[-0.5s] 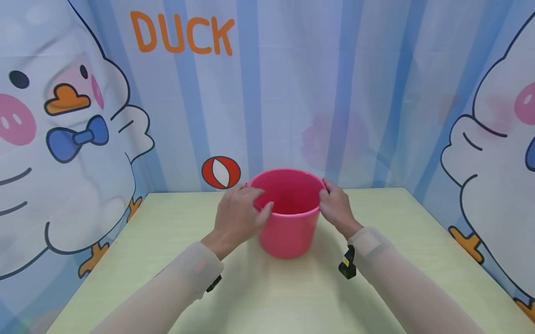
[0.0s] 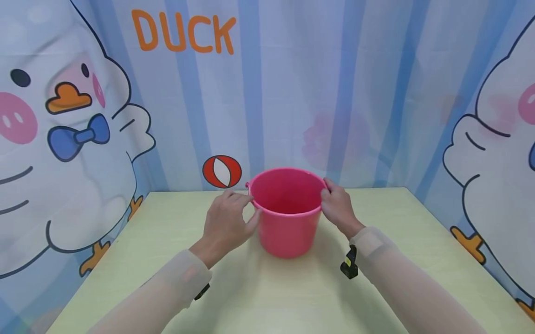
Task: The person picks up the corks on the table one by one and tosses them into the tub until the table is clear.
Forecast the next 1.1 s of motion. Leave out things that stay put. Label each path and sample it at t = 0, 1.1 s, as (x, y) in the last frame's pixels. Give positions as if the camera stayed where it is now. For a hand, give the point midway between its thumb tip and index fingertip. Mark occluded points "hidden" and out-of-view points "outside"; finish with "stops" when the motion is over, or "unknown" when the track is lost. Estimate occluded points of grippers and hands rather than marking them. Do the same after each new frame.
left hand: (259, 202) (237, 215)

